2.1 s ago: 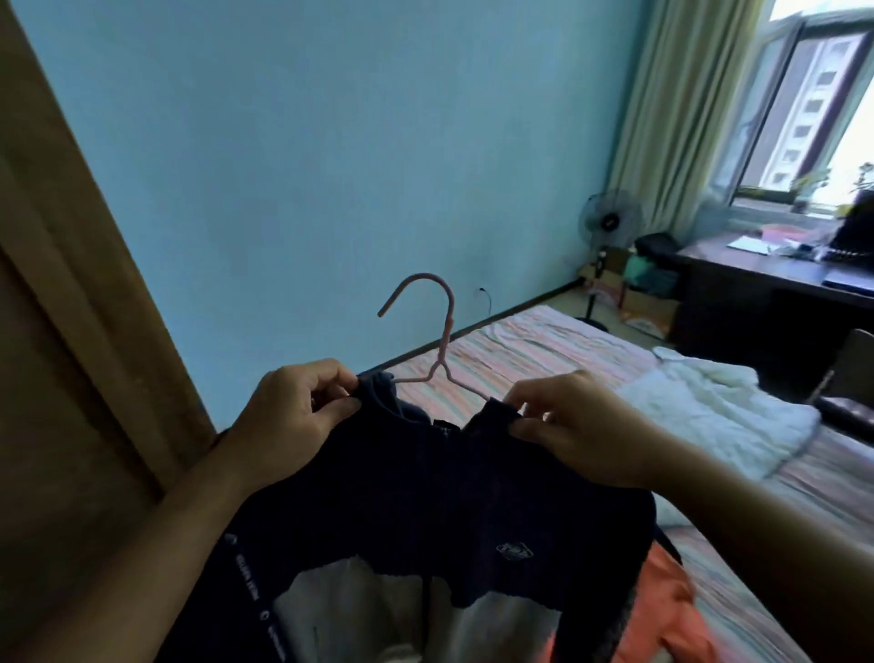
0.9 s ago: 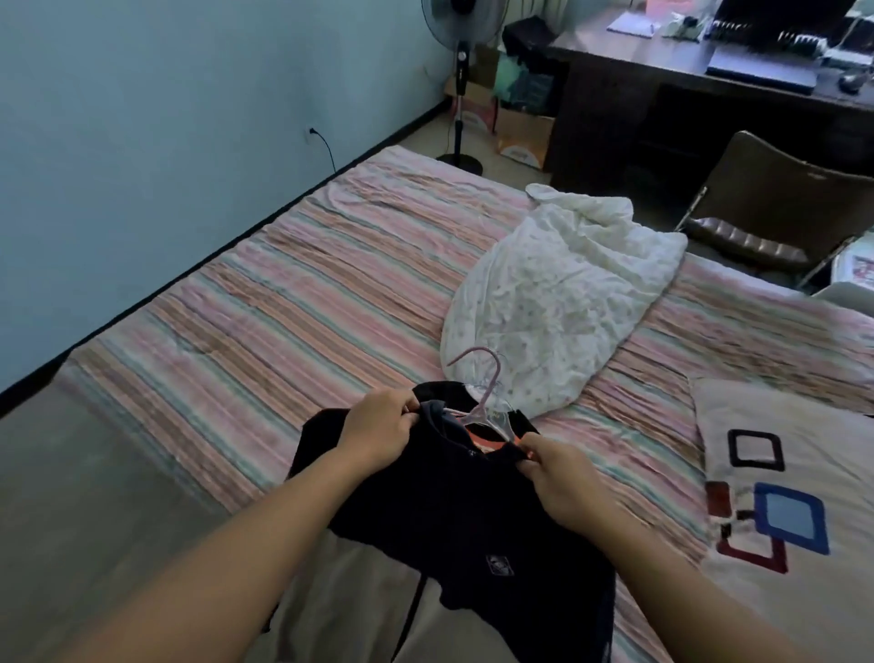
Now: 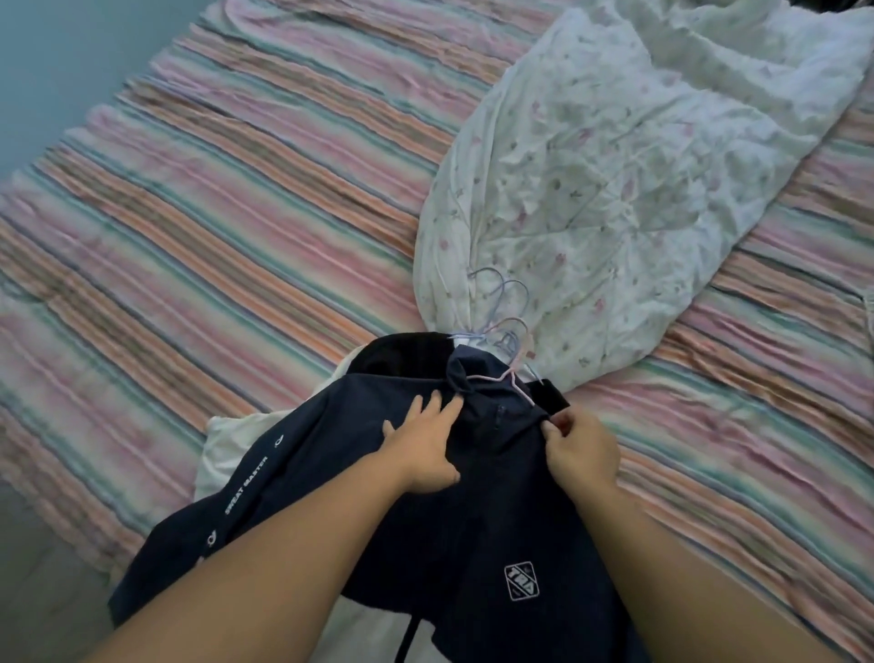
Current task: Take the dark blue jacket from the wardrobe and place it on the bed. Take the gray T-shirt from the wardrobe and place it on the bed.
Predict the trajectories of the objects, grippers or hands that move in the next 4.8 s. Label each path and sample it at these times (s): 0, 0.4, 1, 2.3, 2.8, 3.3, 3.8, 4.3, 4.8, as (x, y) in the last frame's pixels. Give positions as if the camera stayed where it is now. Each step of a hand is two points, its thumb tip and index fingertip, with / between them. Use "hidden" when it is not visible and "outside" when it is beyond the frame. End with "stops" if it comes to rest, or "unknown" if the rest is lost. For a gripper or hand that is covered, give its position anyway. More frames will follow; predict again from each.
left hand: (455, 473)/(459, 391) (454, 485)/(459, 394) outside/(137, 474) unknown
right hand: (548, 420)/(550, 427) (519, 444)/(529, 438) (164, 587)/(207, 463) unknown

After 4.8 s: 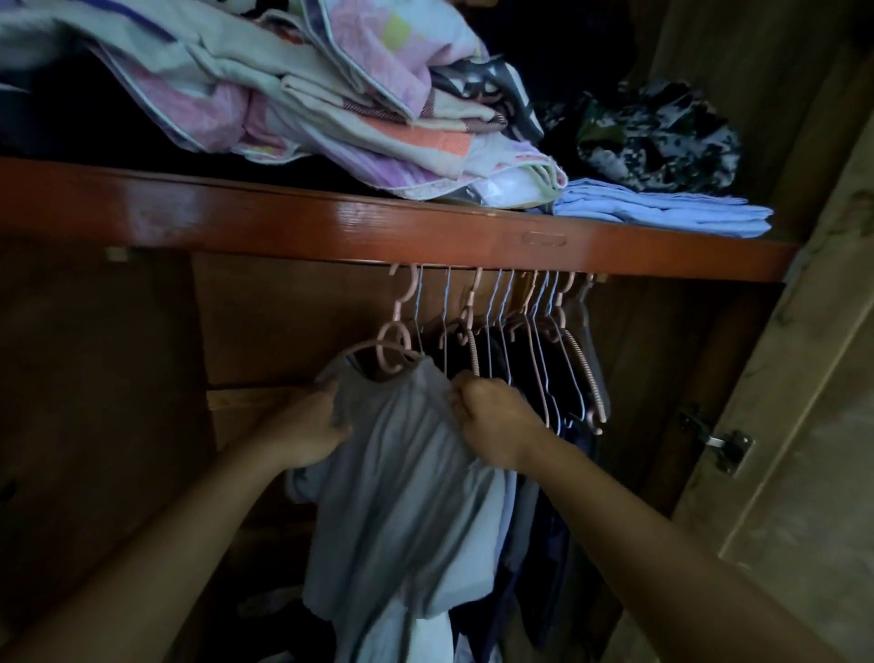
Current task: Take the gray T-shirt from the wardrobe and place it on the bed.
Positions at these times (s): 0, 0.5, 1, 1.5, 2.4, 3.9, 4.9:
gray T-shirt on pink hanger: (396, 499) (433, 558) (510, 615) outside outside hidden hidden
left hand: (357, 419)/(356, 378) (332, 421)/(313, 390) (405, 443)/(409, 468) (689, 492)/(665, 522) outside unknown
right hand: (450, 393)/(461, 403) (533, 454)/(530, 459) (656, 501)/(654, 517) outside unknown

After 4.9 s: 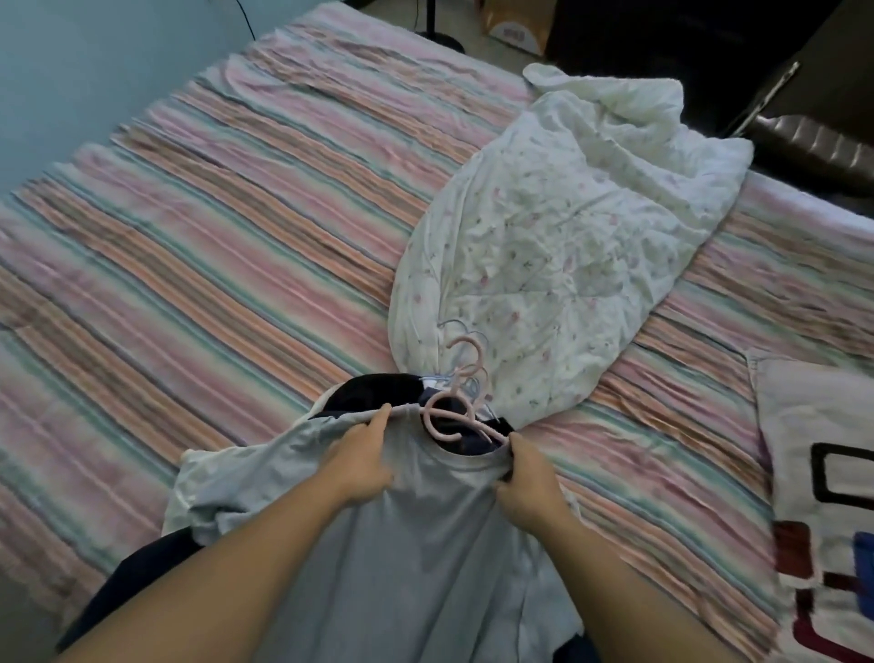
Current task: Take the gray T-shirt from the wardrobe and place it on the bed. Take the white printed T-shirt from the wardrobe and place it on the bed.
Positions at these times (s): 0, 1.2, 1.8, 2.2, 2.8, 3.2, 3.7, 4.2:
gray T-shirt on pink hanger: (417, 561) outside stops
left hand: (389, 468)/(386, 398) outside unknown
right hand: (505, 482)/(502, 464) outside unknown

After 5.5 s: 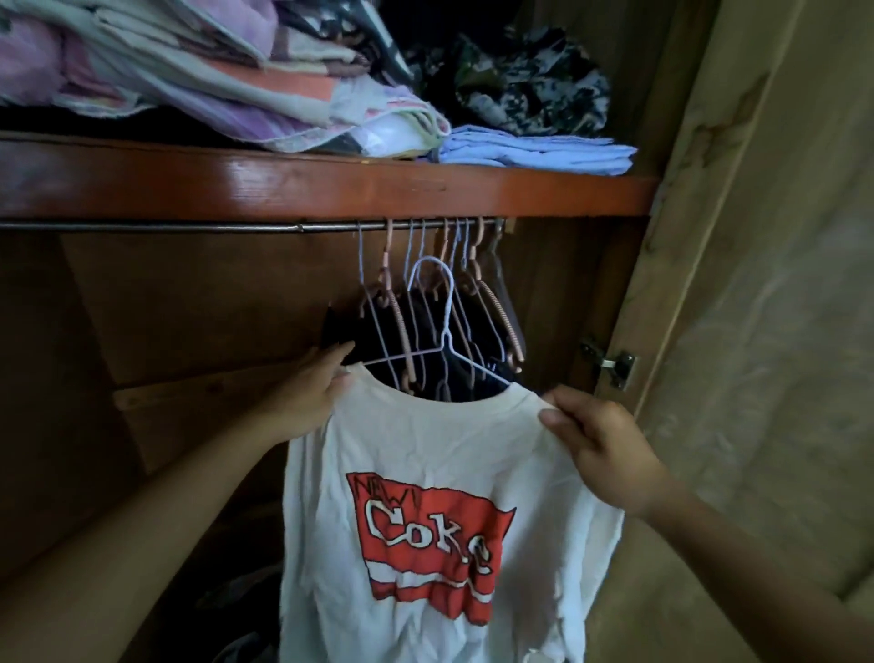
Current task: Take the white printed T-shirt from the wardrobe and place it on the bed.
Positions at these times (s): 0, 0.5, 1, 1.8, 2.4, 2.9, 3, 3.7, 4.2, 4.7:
white Coke-print T-shirt on hanger: (437, 533) (610, 594) outside outside outside hidden hidden hidden hidden hidden
left hand: (349, 370)/(351, 346) (557, 384)/(539, 406) (853, 484)/(816, 506) outside unknown
right hand: (543, 407)/(540, 425) (826, 467)/(806, 489) outside unknown

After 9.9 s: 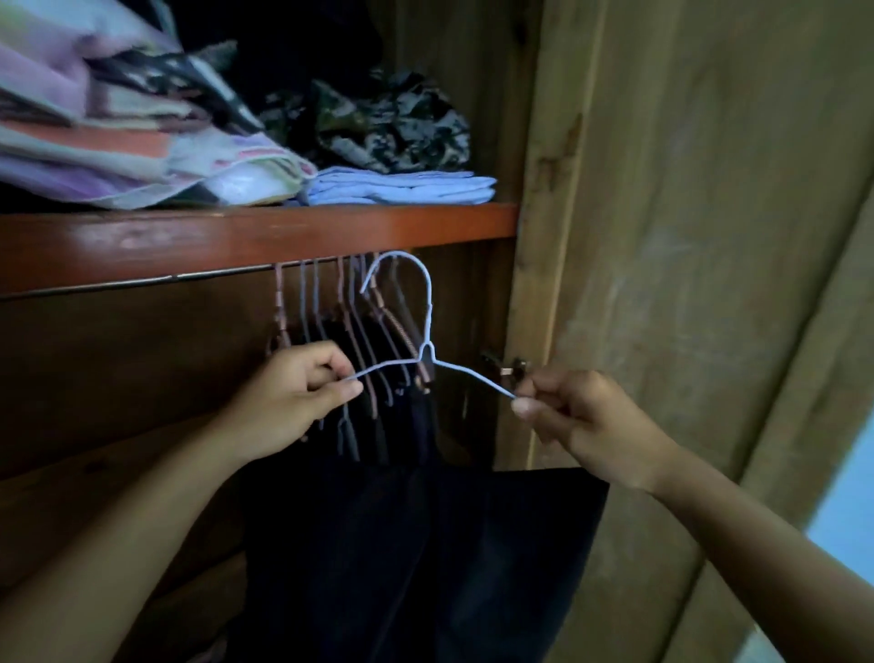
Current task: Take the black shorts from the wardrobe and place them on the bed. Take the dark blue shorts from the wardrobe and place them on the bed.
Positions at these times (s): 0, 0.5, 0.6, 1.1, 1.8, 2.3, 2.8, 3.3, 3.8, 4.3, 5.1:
black shorts on wire hanger: (417, 561) (628, 623) (678, 654) outside outside outside hidden hidden hidden hidden hidden
left hand: (359, 383)/(348, 390) (641, 417)/(630, 413) (709, 446)/(698, 440) outside outside unknown
right hand: (511, 399)/(525, 417) outside outside outside unknown

